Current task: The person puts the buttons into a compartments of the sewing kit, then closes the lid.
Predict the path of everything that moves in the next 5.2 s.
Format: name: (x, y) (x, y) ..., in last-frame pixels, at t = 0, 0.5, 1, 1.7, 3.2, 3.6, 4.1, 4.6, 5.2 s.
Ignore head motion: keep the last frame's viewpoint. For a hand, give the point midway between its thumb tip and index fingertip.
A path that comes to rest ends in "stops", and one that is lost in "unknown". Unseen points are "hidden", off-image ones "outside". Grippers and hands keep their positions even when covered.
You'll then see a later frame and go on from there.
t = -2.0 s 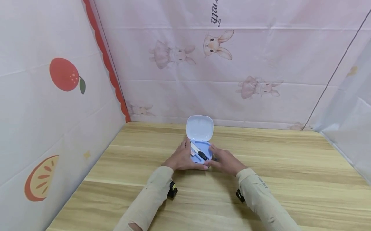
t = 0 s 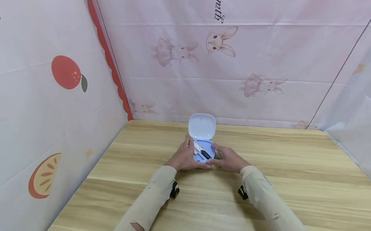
yellow button: hidden hidden (246, 166) hidden hidden hidden hidden (244, 166) (222, 149)
right hand: (206, 151) (213, 145) (234, 151) (244, 167) (244, 166) (245, 165) (245, 166) (243, 164) (220, 150)

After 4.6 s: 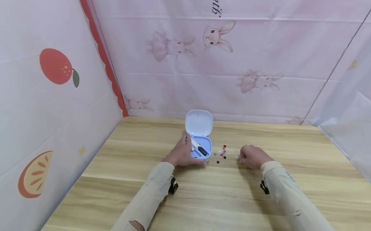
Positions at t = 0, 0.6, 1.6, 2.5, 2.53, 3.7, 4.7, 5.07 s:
yellow button: (241, 162) (219, 146) hidden hidden hidden (208, 148) stops
right hand: (240, 161) (217, 147) (207, 148) (206, 149) (206, 149) (207, 147) (232, 150) (235, 156)

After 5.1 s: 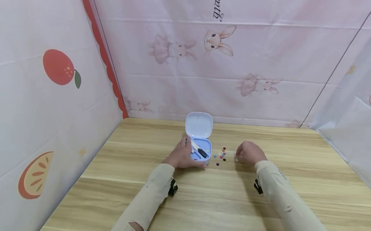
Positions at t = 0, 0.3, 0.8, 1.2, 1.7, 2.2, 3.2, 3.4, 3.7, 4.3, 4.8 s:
white button: (237, 160) (237, 159) (236, 159) (236, 160) (236, 160) (234, 156) (222, 147) (218, 146) (214, 146) (210, 147) hidden
right hand: (235, 158) (235, 160) (234, 160) (235, 161) (236, 160) (235, 157) (220, 149) (216, 147) (211, 147) (208, 149) (208, 149)

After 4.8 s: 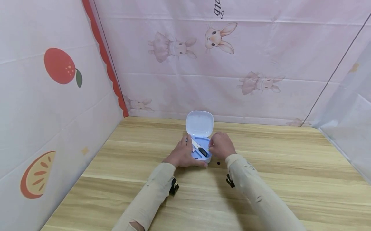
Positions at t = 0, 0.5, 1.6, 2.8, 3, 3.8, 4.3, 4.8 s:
right hand: (209, 148) (208, 148) (209, 149) (223, 149) (224, 152) (222, 158) stops

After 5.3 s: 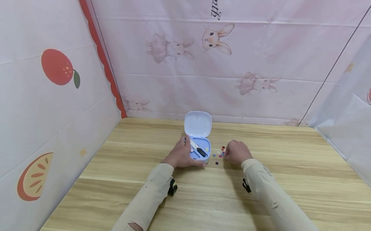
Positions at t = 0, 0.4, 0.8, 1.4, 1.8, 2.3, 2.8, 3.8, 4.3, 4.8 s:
black button: (225, 158) (225, 158) (226, 158) (225, 157) (224, 154) (216, 147) (209, 146) (205, 147) stops
right hand: (223, 157) (224, 157) (225, 157) (227, 157) (226, 154) (216, 149) (208, 148) (204, 149) stops

